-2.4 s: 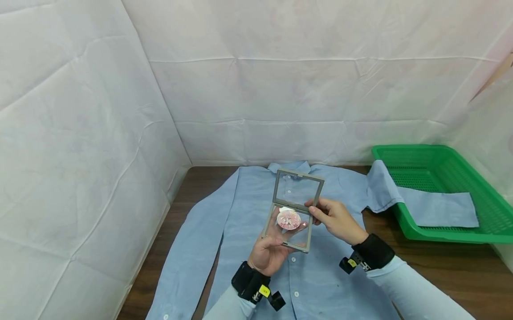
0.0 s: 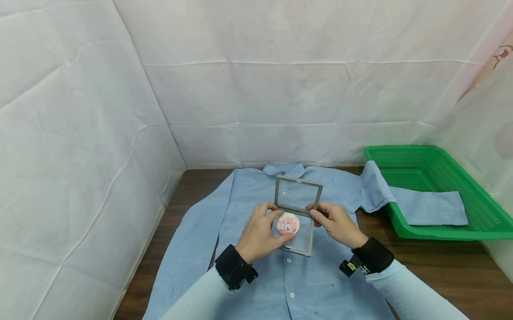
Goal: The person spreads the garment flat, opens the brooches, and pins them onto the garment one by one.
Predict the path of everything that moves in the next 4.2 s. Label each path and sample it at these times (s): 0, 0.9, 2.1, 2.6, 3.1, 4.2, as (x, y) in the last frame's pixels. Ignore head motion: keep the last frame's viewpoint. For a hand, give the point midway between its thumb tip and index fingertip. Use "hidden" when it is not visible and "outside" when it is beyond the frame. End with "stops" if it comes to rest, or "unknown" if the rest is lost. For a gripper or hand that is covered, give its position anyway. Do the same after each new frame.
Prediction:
round pink brooch: (288, 225) (266, 220) (261, 239) stops
grey-framed clear hinged case: (295, 215) (308, 217) (319, 218) stops
left hand: (289, 226) (267, 224) (261, 242) (260, 243) (278, 228) (297, 234)
right hand: (309, 212) (323, 215) (334, 218) stops

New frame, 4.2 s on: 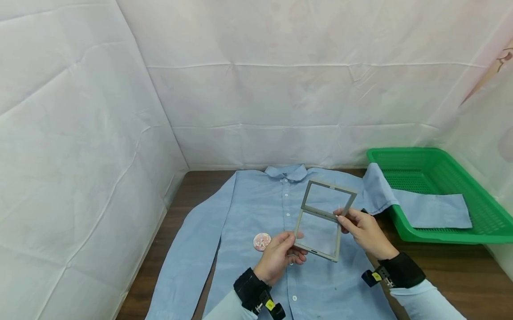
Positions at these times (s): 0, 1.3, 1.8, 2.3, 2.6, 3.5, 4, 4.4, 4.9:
grey-framed clear hinged case: (323, 220) (320, 224) (316, 227) (312, 228) (310, 225) (307, 225) (307, 226) (307, 226) (302, 223)
left hand: (299, 237) (296, 240) (294, 239) (292, 234) (291, 230) (290, 231) (291, 232) (290, 232) (286, 230)
right hand: (339, 217) (347, 202) (342, 207) (330, 226) (326, 235) (321, 246) (322, 250) (321, 249) (318, 245)

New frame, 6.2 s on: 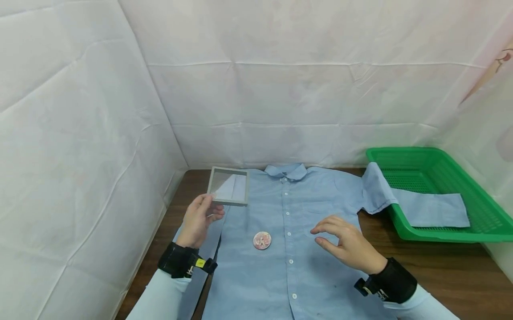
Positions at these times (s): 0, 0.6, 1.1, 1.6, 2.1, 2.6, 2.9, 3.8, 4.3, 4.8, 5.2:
grey-framed clear hinged case: (228, 186) (206, 172) (202, 174) (199, 173) (198, 176) (196, 180) (195, 182) stops
left hand: (211, 196) (186, 179) (184, 179) (182, 179) (180, 182) (178, 186) (177, 188) (177, 198) (178, 198) (177, 200) (192, 180)
right hand: (314, 239) (308, 244) (291, 244) (286, 253) (285, 252) (285, 252) (285, 252) (284, 255) (283, 256) stops

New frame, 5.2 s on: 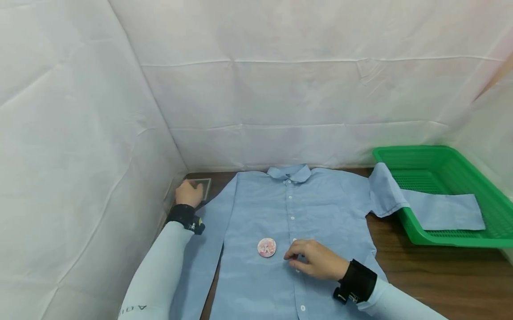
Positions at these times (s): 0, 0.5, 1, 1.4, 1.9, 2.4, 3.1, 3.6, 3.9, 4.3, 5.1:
round pink brooch: (267, 247) (267, 247) (267, 247) (270, 247) (270, 246) (270, 246) (276, 237) (282, 232) (282, 232) (285, 235) (286, 236)
left hand: (193, 185) (243, 199) (267, 234) (271, 249) (272, 250) (272, 250) (278, 239) (284, 234) (282, 232) stops
right hand: (286, 266) (287, 266) (290, 265) (294, 265) (298, 265) (297, 265) (296, 263) (296, 256) (298, 249) (299, 243) (300, 231)

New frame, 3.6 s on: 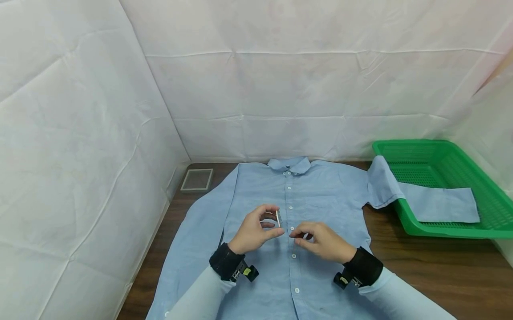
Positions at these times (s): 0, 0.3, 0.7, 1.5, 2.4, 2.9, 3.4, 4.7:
round pink brooch: (278, 219) (278, 219) (281, 221) (282, 223) (286, 226) stops
right hand: (291, 243) (293, 235) (295, 229) (296, 219) (286, 219) (287, 221) stops

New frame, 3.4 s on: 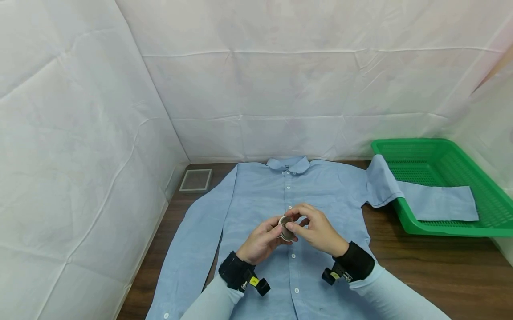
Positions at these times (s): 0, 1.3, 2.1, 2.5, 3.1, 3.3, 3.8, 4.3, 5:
round pink brooch: (286, 228) (286, 229) (283, 226) (284, 217) (292, 205) (294, 199) (294, 187) (299, 178) (301, 174)
left hand: (287, 223) (286, 223) (284, 220) (281, 206) (296, 205) (297, 200) (298, 187) (303, 177) (304, 175)
right hand: (286, 222) (286, 224) (293, 223) (298, 219) (295, 210) (299, 205) (317, 186) (322, 182) (319, 178)

